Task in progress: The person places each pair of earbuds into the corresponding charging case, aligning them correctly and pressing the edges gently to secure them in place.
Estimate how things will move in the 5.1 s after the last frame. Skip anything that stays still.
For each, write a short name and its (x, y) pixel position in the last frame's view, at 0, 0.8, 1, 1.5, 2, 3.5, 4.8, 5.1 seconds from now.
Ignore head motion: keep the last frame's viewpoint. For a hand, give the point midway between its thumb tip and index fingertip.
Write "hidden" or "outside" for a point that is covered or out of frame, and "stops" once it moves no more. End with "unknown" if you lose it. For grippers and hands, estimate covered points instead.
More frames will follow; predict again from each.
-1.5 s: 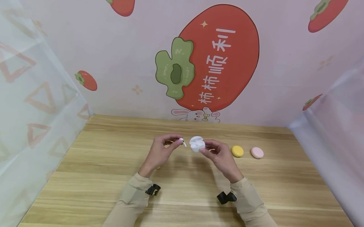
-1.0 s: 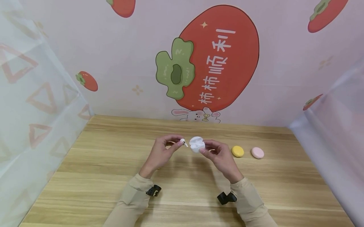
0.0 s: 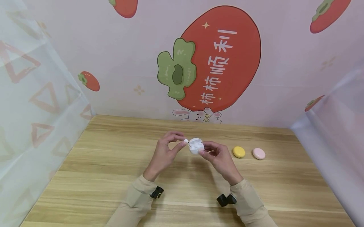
white earbud: (187, 142) (190, 143) (191, 144) (192, 145) (192, 146) (193, 148) hidden (193, 148)
left hand: (187, 143) (189, 144) (190, 145) (190, 147) (191, 148) (174, 143) (170, 157) (168, 159)

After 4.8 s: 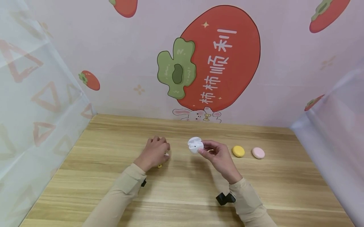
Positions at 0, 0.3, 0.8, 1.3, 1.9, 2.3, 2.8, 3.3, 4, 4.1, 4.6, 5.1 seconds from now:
white earbud: (167, 154) (167, 155) (169, 153) (175, 147) (180, 142) (181, 140) (179, 139) (178, 138) (179, 137) (180, 137) (179, 137) (182, 138)
left hand: (169, 156) (168, 158) (169, 156) (176, 150) (182, 145) (183, 143) (181, 140) (182, 138) (180, 135) (180, 135) (180, 135) (182, 138)

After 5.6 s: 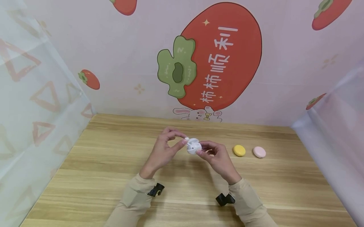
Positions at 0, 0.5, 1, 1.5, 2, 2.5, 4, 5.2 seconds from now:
white earbud: (187, 140) (190, 142) (191, 143) (191, 144) (191, 145) (192, 145) stops
left hand: (187, 141) (190, 142) (190, 144) (191, 146) (191, 146) (192, 147) (185, 138) (187, 143)

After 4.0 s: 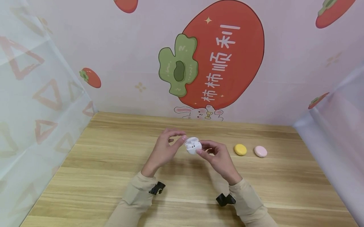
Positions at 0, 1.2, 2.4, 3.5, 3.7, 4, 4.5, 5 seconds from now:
white round charging case: (193, 146) (193, 146) (196, 146) (206, 144) (213, 145) (226, 146) (257, 146) (275, 149)
left hand: (186, 137) (188, 142) (191, 146) (183, 136) (183, 136) (183, 137) (179, 135) (163, 133)
right hand: (196, 148) (196, 148) (197, 147) (208, 145) (215, 146) (229, 147) (261, 146) (280, 150)

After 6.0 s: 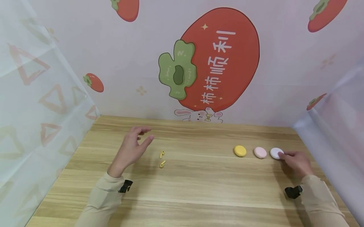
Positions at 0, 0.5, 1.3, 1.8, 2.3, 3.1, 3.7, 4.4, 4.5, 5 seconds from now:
yellow round charging case: (240, 151) (240, 151) (240, 151) (240, 151) (240, 151) (239, 150) (241, 149) (230, 138) (227, 137) (212, 137)
left hand: (151, 134) (150, 137) (152, 135) (156, 135) (160, 137) (163, 136) (167, 134) (176, 132) (178, 132) (185, 133)
right hand: (284, 154) (284, 155) (281, 150) (259, 147) (246, 150) (243, 153) (244, 150) (232, 140) (229, 139) (215, 138)

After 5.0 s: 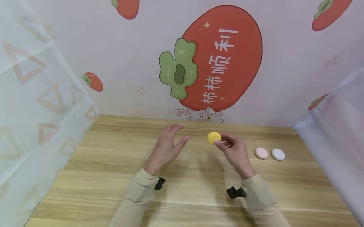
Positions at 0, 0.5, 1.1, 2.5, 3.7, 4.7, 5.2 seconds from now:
yellow round charging case: (214, 138) (205, 142) (200, 145) (198, 148) (196, 147) (200, 143) (201, 143)
left hand: (186, 133) (192, 136) (194, 141) (196, 146) (192, 142) (172, 138) (163, 147)
right hand: (216, 139) (207, 143) (203, 146) (200, 149) (199, 149) (204, 146) (205, 145)

